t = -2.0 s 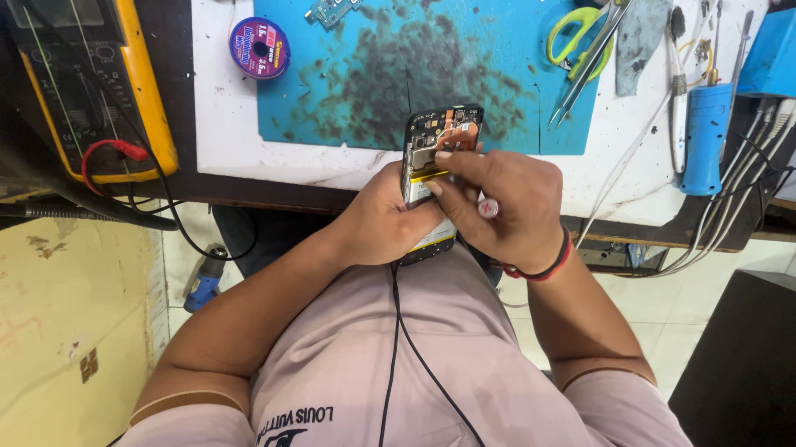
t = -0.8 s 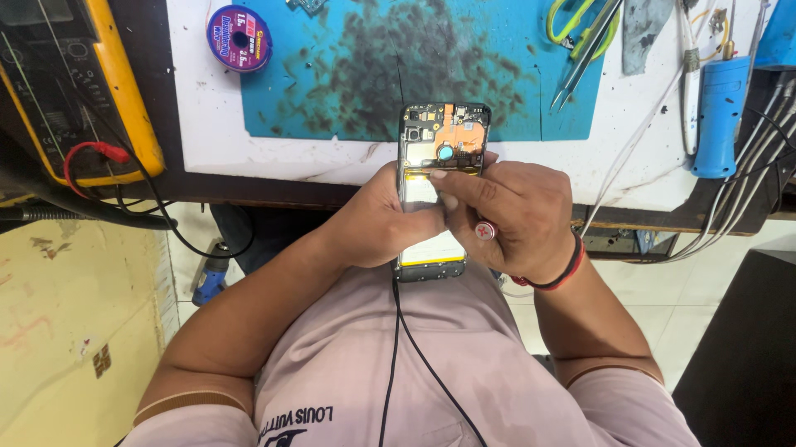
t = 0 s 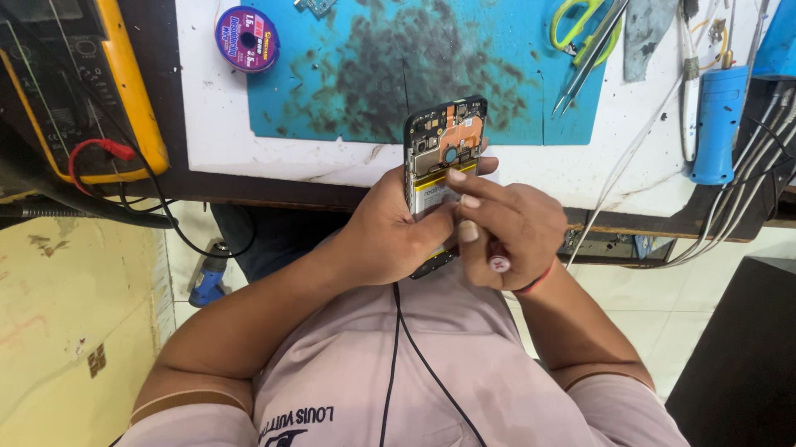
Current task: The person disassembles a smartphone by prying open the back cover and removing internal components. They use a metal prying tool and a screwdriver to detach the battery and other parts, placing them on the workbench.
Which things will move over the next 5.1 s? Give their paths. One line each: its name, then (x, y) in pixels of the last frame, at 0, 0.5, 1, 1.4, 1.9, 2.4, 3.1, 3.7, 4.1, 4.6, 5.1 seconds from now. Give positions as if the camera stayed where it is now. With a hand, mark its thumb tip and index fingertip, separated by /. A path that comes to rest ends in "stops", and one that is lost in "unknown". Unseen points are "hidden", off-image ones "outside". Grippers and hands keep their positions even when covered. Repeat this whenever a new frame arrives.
opened black smartphone: (442, 186) (433, 177) (439, 173) (429, 161) (434, 162) (420, 136) (440, 221) (436, 156) (428, 128) stops
red precision screwdriver: (499, 262) (467, 254) (475, 282) (494, 238) (482, 226) (494, 242) (510, 262) (559, 212) (551, 125) (553, 111) (552, 109)
silver phone battery with yellow edges: (435, 205) (426, 192) (434, 192) (433, 180) (437, 185) (435, 141) (462, 203) hidden hidden hidden hidden
round blue fingerprint sensor: (450, 155) (442, 143) (436, 134) (432, 126) (412, 119) (389, 110) (417, 227) hidden hidden hidden hidden
left hand: (462, 205)/(481, 156) (437, 198)/(462, 139) (457, 217)/(472, 145) (439, 185)/(460, 116) (443, 181)/(448, 101) (442, 227)/(408, 75) (439, 262)/(429, 232) (436, 173)/(428, 158) (427, 145)/(417, 123) (428, 143)/(418, 118) (425, 140)/(419, 117)
right hand: (470, 213)/(469, 199) (461, 219)/(447, 186) (460, 247)/(433, 220) (479, 197)/(465, 177) (468, 192)/(455, 168) (450, 185)/(450, 139) (497, 212)/(478, 192) (493, 186)/(494, 158) (476, 146)/(474, 132) stops

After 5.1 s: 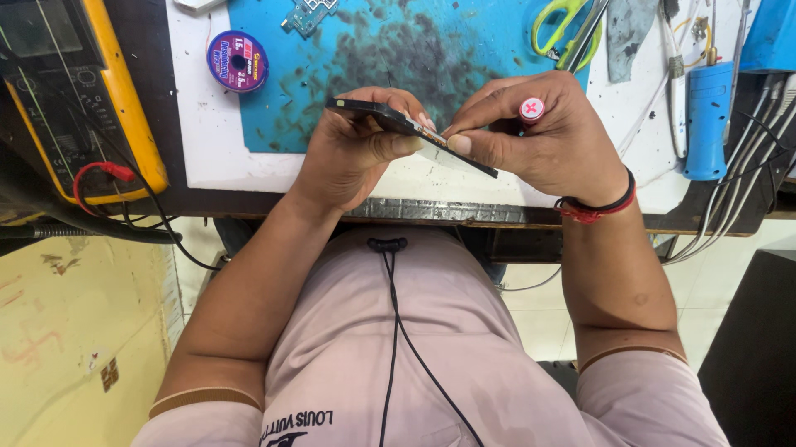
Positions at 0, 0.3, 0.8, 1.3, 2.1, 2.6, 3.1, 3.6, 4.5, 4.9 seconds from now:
red precision screwdriver: (531, 109) (531, 109) (530, 110) (529, 112) (530, 116) (530, 121) (530, 121) (531, 122) (506, 164) (499, 173)
left hand: (411, 146)/(403, 124) (413, 147)/(401, 124) (412, 148)/(400, 124) (414, 149)/(402, 126) (414, 153)/(401, 127) (415, 156)/(403, 132) (416, 155)/(402, 133) (418, 156)/(404, 133) (404, 150)/(389, 126) (405, 138)/(393, 111)
right hand: (455, 149)/(453, 133) (455, 149)/(452, 133) (456, 150)/(451, 135) (455, 151)/(450, 136) (457, 155)/(452, 140) (458, 159)/(452, 144) (455, 158)/(453, 144) (458, 158)/(453, 145) (447, 175)/(451, 140) (446, 159)/(452, 143)

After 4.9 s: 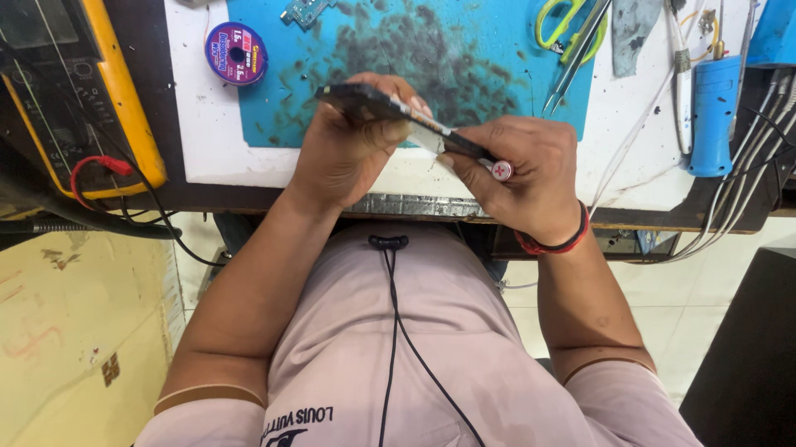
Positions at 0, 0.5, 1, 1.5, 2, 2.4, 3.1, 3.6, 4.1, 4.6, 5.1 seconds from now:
opened black smartphone: (414, 122) (438, 100) (435, 103) (436, 107) (432, 108) (432, 107) (421, 107) (407, 111) stops
red precision screwdriver: (501, 170) (539, 127) (536, 131) (535, 130) (532, 136) (533, 137) (527, 159) (426, 84) (420, 65) (415, 57) (432, 57)
silver phone battery with yellow edges: hidden hidden hidden (446, 100) (440, 103) (443, 103) (431, 105) (401, 119) stops
left hand: (406, 134)/(394, 106) (384, 106)/(386, 82) (380, 106)/(382, 83) (384, 108)/(401, 87) (380, 111)/(400, 93) (378, 112)/(400, 94) (387, 149)/(360, 39) (388, 153)/(338, 30) stops
right hand: (448, 156)/(454, 139) (481, 127)/(494, 97) (481, 116)/(492, 98) (489, 118)/(491, 91) (495, 126)/(493, 95) (499, 125)/(492, 96) (465, 133)/(479, 104) (398, 96)/(396, 81) (408, 89)/(398, 72) (401, 93)/(393, 74) (398, 90)/(401, 73)

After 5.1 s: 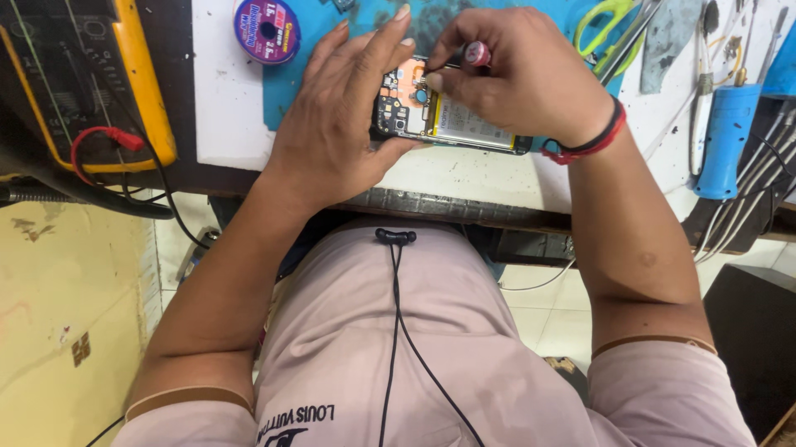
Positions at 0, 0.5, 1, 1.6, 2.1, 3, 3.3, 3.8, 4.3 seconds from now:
opened black smartphone: (451, 109) (455, 108) (455, 103) (431, 103) (430, 102) (430, 101) (438, 99) (468, 98) (468, 100)
red precision screwdriver: (474, 55) (457, 39) (456, 69) (454, 104) (445, 112) (457, 95) (464, 91) (576, 9) hidden
left hand: (423, 150)/(396, 15) (423, 148)/(395, 20) (422, 147)/(391, 16) (427, 153)/(397, 22) (427, 151)/(400, 22) (436, 148)/(407, 23) (436, 149)/(409, 21) (431, 145)/(408, 21) (429, 146)/(413, 16)

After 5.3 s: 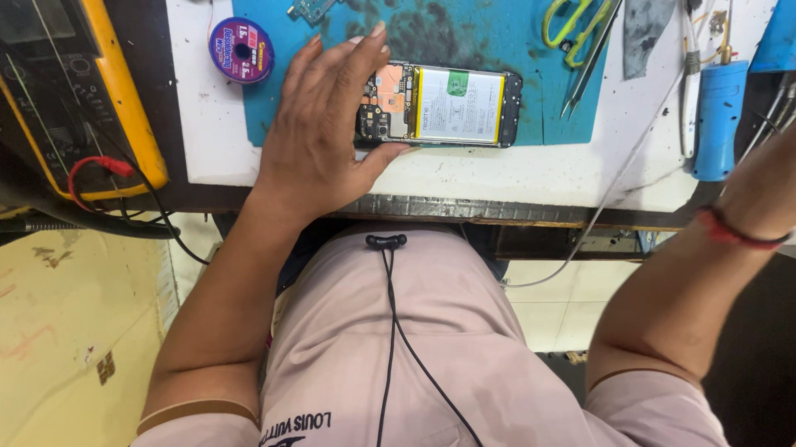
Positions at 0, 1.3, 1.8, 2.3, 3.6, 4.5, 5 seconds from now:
flat metal prying tool: hidden (572, 116) (545, 31) (628, 119) (531, 221) (543, 200) (626, 167)
left hand: (408, 149)/(376, 29) (409, 150)/(381, 37) (407, 148)/(387, 42) (413, 149)/(394, 54) (407, 153)/(396, 69) (408, 155)/(395, 105) (416, 149)/(396, 84)
right hand: (788, 72)/outside (519, 94)/(533, 90) (561, 9)/(554, 19) (599, 105)/(617, 85) (516, 205)/(520, 211) (538, 190)/(513, 178) (579, 143)/(576, 153)

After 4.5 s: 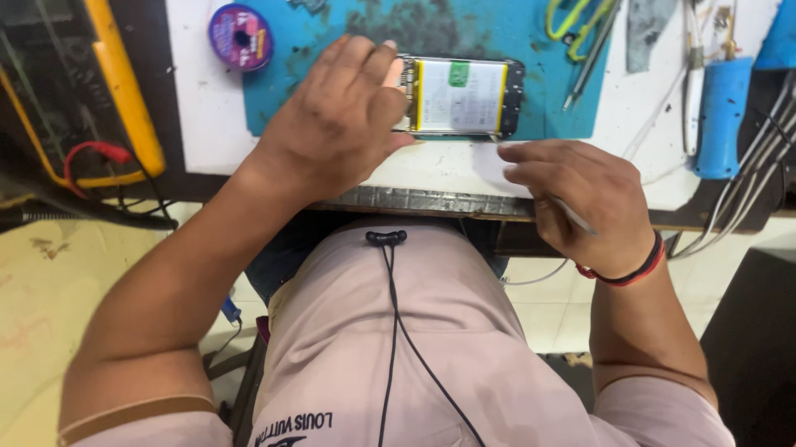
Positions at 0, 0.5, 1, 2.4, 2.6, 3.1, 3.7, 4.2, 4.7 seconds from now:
opened black smartphone: (440, 96) (451, 91) (472, 81) (444, 94) stops
silver phone battery with yellow edges: (460, 97) (468, 86) (482, 66) (415, 21) stops
flat metal prying tool: (547, 192) (633, 156) (552, 187) (683, 106) (614, 103) (440, 102) (595, 77) (588, 77) (586, 73)
short orange flex cable: hidden hidden hidden (447, 108) (447, 108) (476, 106) (507, 105) (507, 103) (457, 107)
left hand: (409, 147)/(396, 95) (418, 141)/(398, 73) (428, 133)/(404, 74) (413, 151)/(409, 65) (414, 148)/(406, 63) (410, 150)/(393, 55) stops
right hand: (542, 182)/(516, 169) (585, 132)/(582, 143) (534, 172)/(537, 180) (678, 109)/(663, 76) (615, 97)/(607, 85) (413, 110)/(441, 82) (549, 100)/(584, 94) (547, 96)/(580, 92) (546, 99)/(566, 99)

